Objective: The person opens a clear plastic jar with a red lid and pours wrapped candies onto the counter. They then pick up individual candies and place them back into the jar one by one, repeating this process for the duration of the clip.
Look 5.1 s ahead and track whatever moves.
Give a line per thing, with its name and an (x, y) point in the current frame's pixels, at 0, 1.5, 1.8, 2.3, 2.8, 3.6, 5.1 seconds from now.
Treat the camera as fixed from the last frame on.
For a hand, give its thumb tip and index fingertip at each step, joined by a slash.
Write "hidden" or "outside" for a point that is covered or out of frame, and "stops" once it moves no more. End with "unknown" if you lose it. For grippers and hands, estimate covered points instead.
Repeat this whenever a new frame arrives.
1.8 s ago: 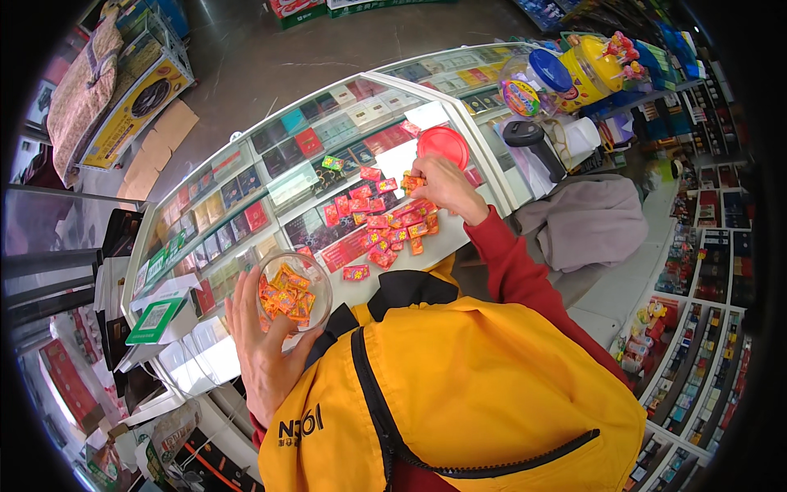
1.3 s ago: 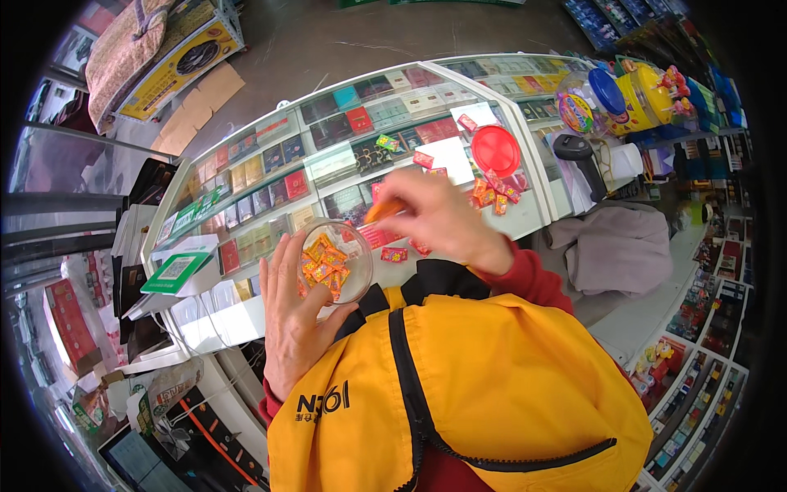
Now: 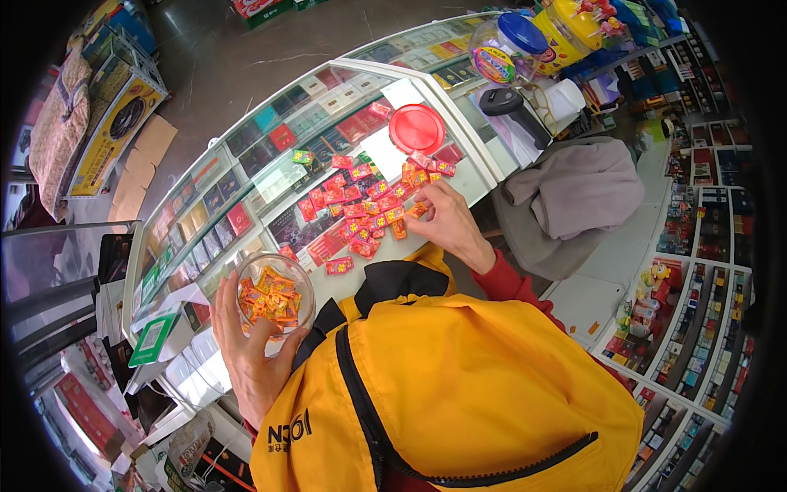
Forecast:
orange wrapped candies: (395, 215) hidden (376, 208) (355, 220) (369, 209) hidden hidden
orange wrapped candies: (436, 182) (436, 182) (436, 182) (436, 182) (436, 182) (436, 182) (320, 253)
left hand: (300, 332)/(269, 338) (304, 329)/(280, 333) stops
right hand: (407, 220)/(416, 201) (372, 213)/(365, 206) (378, 215)/(374, 201) (363, 230)/(356, 213) (373, 215)/(373, 199) (328, 254)/(333, 245) (325, 269)/(328, 247)

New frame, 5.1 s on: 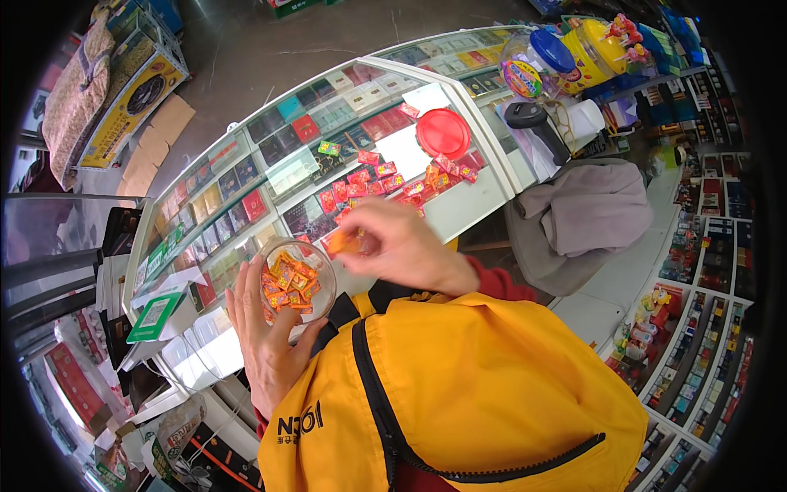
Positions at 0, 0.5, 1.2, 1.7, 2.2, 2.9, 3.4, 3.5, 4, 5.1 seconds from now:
clear plastic jar: (295, 282) (295, 281) (295, 283) (297, 282) (293, 285) (293, 284) (293, 283) (293, 283) (293, 284) (271, 296)
orange wrapped candies: (437, 178) (430, 184) (418, 183) (409, 182) hidden hidden hidden hidden hidden hidden
pink wrapped candy: (409, 111) (409, 111) (409, 111) (409, 111) (409, 111) (409, 114) (446, 159) (446, 158) (290, 270) hidden
left hand: (317, 322)/(295, 320) (316, 323)/(295, 318) (317, 325)/(295, 320) (320, 323)/(298, 320) (314, 325)/(293, 319) (317, 323)/(294, 318) (315, 323)/(293, 319) (315, 324)/(294, 318) (319, 323)/(298, 315) (295, 334)/(272, 340)
right hand: (344, 261)/(349, 240) (426, 189)/(418, 176) (435, 178)/(430, 174) (413, 199)/(411, 182) (335, 227)/(335, 210) (403, 121)/(413, 114) (441, 164)/(448, 156) (441, 162)/(448, 155) (300, 275)/(286, 248) (364, 268)/(361, 254)

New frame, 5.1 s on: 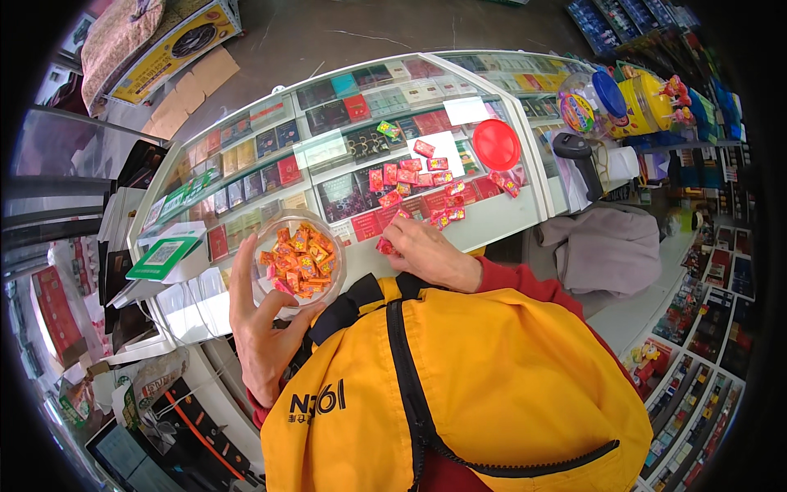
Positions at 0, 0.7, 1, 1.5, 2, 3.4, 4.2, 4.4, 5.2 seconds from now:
clear plastic jar: (299, 261) (318, 258) (312, 257) (315, 258) (317, 258) (330, 253) stops
pink wrapped candies: (386, 246) (352, 233) hidden hidden hidden hidden hidden hidden hidden
pink wrapped candies: hidden hidden hidden hidden hidden (417, 230) (355, 232) (338, 242) hidden
left hand: (314, 305)/(290, 306) (333, 306)/(310, 298) (330, 305)/(307, 298) (332, 305)/(309, 299) (334, 306)/(314, 295) (341, 302)/(319, 296) (344, 302)/(326, 292) (341, 301)/(320, 297) (342, 302)/(322, 297)
right hand: (392, 255)/(392, 240) (365, 238)/(365, 220) (407, 230)/(416, 215) (398, 247)/(402, 231) (398, 238)/(400, 227) (423, 242)/(425, 229) (363, 248)/(376, 236) (361, 248)/(363, 233) (439, 224)/(435, 220)

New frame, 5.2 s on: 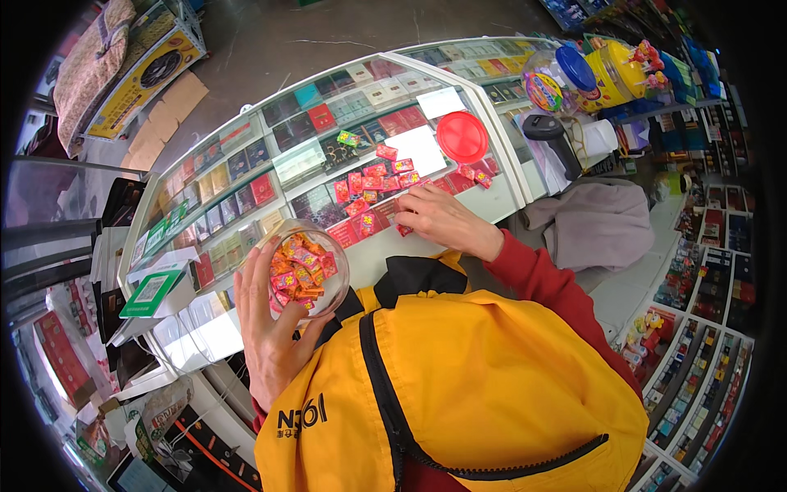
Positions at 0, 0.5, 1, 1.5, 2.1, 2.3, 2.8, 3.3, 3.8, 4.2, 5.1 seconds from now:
pink wrapped candies: hidden hidden (426, 214) (426, 214) (424, 213) (426, 216) (392, 212) (388, 223) (390, 226) (310, 267) hidden
right hand: (414, 225)/(409, 221) (404, 224)/(399, 212) (325, 268)/(317, 249) (428, 202)/(431, 196) (428, 218)/(434, 207) (424, 223)/(428, 211) (389, 216)/(389, 205) (405, 231)/(390, 216) (390, 233)/(392, 213) (324, 277)/(319, 248) (418, 209)/(416, 196)

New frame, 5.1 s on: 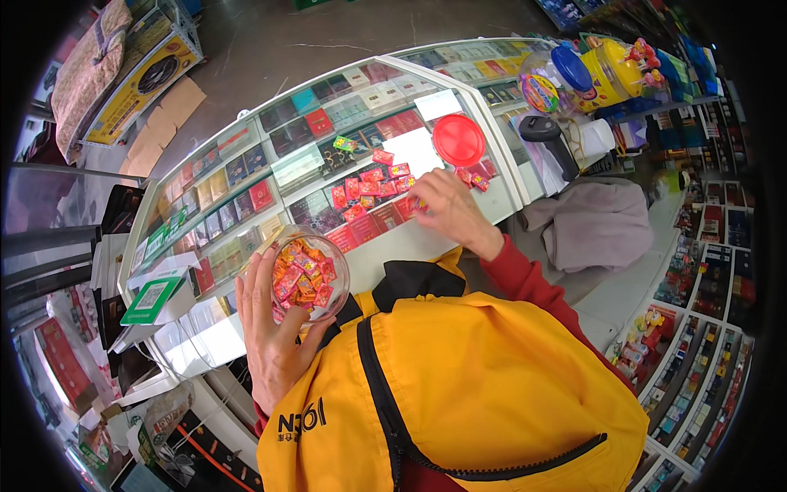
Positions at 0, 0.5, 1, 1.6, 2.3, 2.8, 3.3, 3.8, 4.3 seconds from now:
pink wrapped candies: (478, 182) (478, 182) (478, 182) (477, 181) (465, 181) (399, 206) hidden hidden hidden
red wrapped candies: (405, 183) (405, 183) (405, 183) (405, 183) (405, 183) (399, 185) (393, 186) (413, 197) (404, 169)
right hand: (415, 212)/(414, 200) (425, 206)/(427, 193) (320, 285)/(309, 260) (476, 189)/(482, 177) (459, 186)/(466, 176) (397, 226)/(398, 205) (391, 199)/(387, 185) (416, 203)/(414, 190) (407, 177)/(403, 162)

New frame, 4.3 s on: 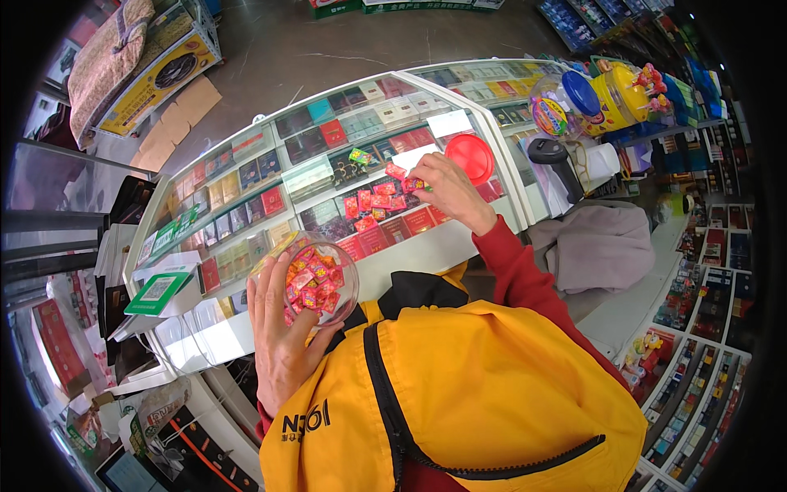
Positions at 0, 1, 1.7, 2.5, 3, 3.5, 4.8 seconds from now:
red wrapped candies: (365, 224) (365, 224) (365, 224) (370, 227) (373, 228) (396, 204) (385, 192)
right hand: (418, 192)/(414, 177) (388, 203)/(387, 187) (396, 179)/(404, 165) (336, 270)/(326, 248) (377, 230)/(378, 219) (401, 215)/(402, 199) (391, 195)/(384, 184)

